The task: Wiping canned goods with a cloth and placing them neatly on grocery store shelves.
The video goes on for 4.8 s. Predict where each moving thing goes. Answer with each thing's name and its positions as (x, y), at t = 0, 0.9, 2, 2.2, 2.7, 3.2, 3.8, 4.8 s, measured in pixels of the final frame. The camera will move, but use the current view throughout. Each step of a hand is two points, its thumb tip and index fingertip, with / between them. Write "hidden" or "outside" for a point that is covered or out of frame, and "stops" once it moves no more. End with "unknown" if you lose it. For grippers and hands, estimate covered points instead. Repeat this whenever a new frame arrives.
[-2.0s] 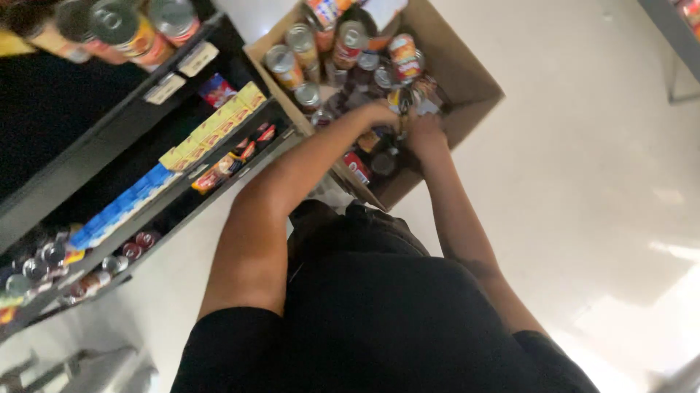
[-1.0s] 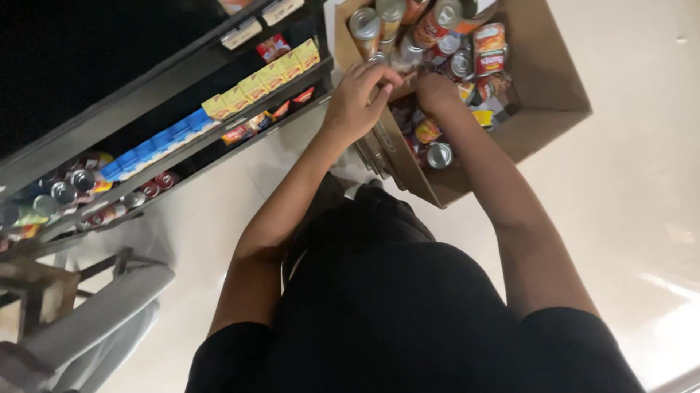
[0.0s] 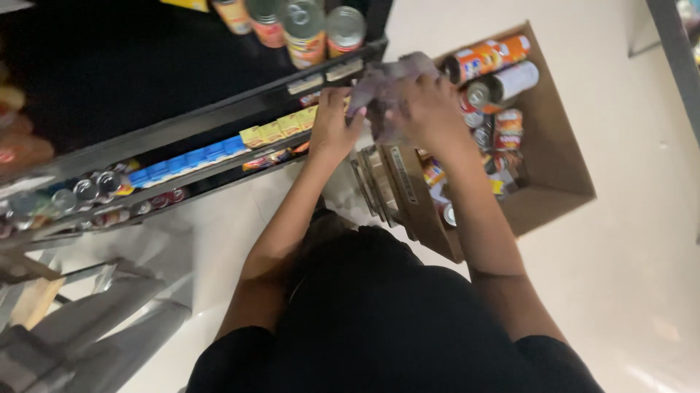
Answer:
purple striped cloth: (388, 93) (378, 75) stops
pair of cream and orange cans: (253, 19) hidden outside outside (174, 9) (159, 0) (154, 14) (170, 8)
left hand: (360, 109)/(349, 90) outside outside outside outside outside outside outside
right hand: (390, 118)/(393, 87) outside outside outside (187, 37)/outside (182, 43)/outside (184, 44)/outside (181, 26)/outside

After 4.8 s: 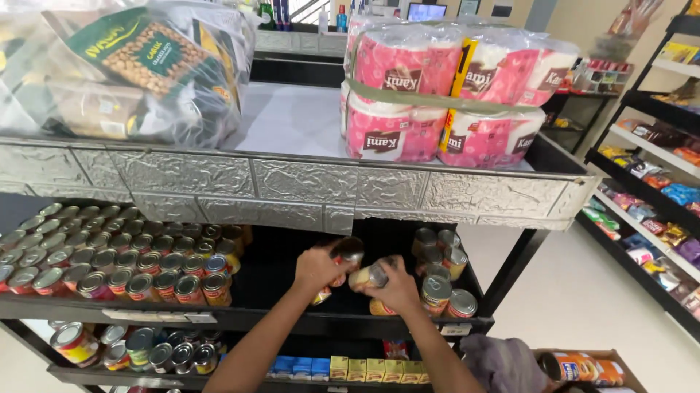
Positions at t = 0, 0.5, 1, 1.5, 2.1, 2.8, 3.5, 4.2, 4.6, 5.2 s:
bunch of red and yellow cans: (340, 262) (348, 271) (481, 340) outside outside outside hidden hidden hidden hidden
pair of cream and orange cans: (374, 286) (415, 275) (591, 389) outside outside outside stops
pair of yellow and red-orange cans: (447, 299) (447, 299) (447, 299) (447, 299) (447, 299) (447, 299) (431, 282) (431, 286) stops
yellow-labelled can: (436, 273) (436, 273) (436, 273) (436, 273) (436, 273) hidden hidden hidden (422, 261) (412, 262)
left hand: (355, 267)/(342, 240) (350, 254)/(337, 245) (485, 344)/(467, 310) outside outside outside (397, 291)/(399, 272) (429, 274)/(443, 267) (417, 276)/(430, 249) (409, 280)/(414, 241)
right hand: (362, 294)/(376, 263) (424, 267)/(421, 261) outside/(601, 380) outside outside outside (415, 303)/(439, 257) (420, 306)/(428, 266) (417, 295)/(433, 262) (419, 300)/(434, 268)

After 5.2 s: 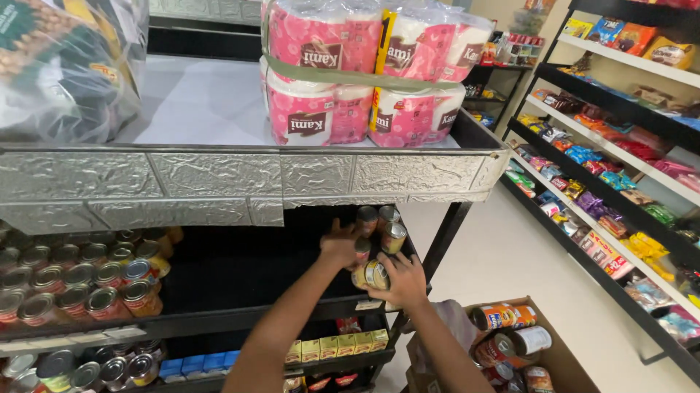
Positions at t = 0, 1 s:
pair of yellow and red-orange cans: (375, 275) (470, 320)
yellow-labelled can: (360, 251) (382, 262)
left hand: (359, 269)/(362, 229) (390, 276)/(370, 243)
right hand: (368, 290)/(380, 257) (463, 326)/(500, 307)

